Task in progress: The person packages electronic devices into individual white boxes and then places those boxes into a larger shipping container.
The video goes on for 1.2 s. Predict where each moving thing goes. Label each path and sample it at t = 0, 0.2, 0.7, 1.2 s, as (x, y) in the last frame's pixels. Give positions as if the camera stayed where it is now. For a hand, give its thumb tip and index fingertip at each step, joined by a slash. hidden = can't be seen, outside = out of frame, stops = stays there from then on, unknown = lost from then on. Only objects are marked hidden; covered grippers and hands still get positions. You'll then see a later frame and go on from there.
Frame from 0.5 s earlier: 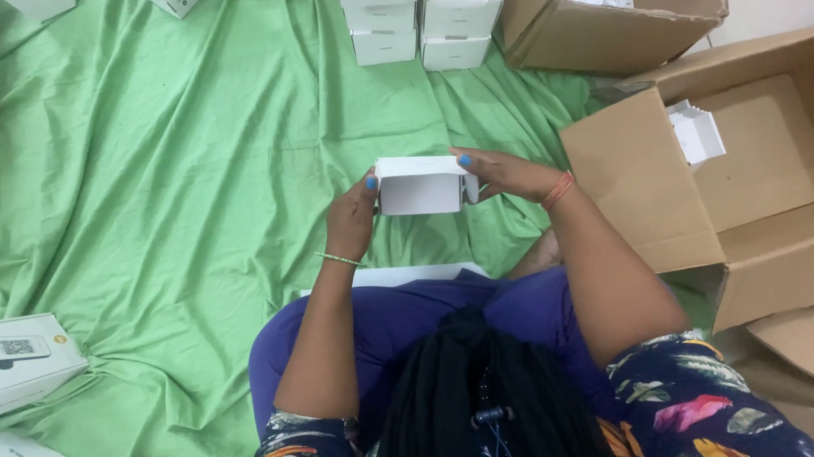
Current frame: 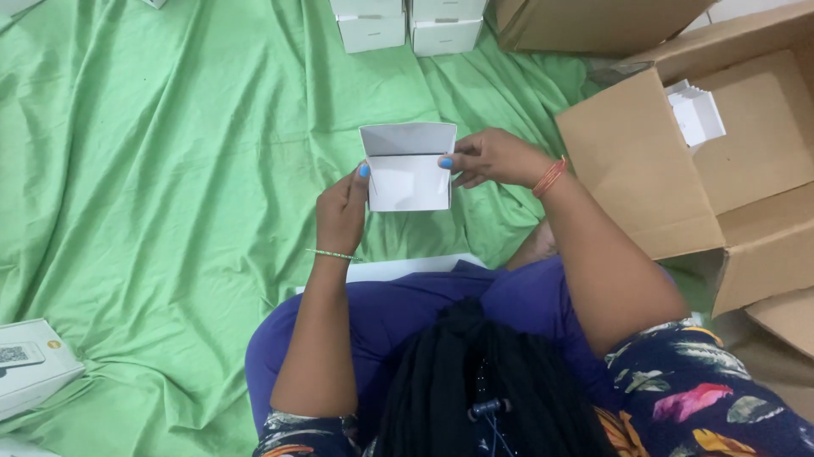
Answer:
left hand: (362, 169)/(369, 176) (365, 169)/(367, 167) (372, 182)/(356, 150) (396, 198)/(369, 159)
right hand: (444, 166)/(444, 169) (444, 179)/(454, 173) (450, 185)/(438, 119) (429, 197)/(416, 145)

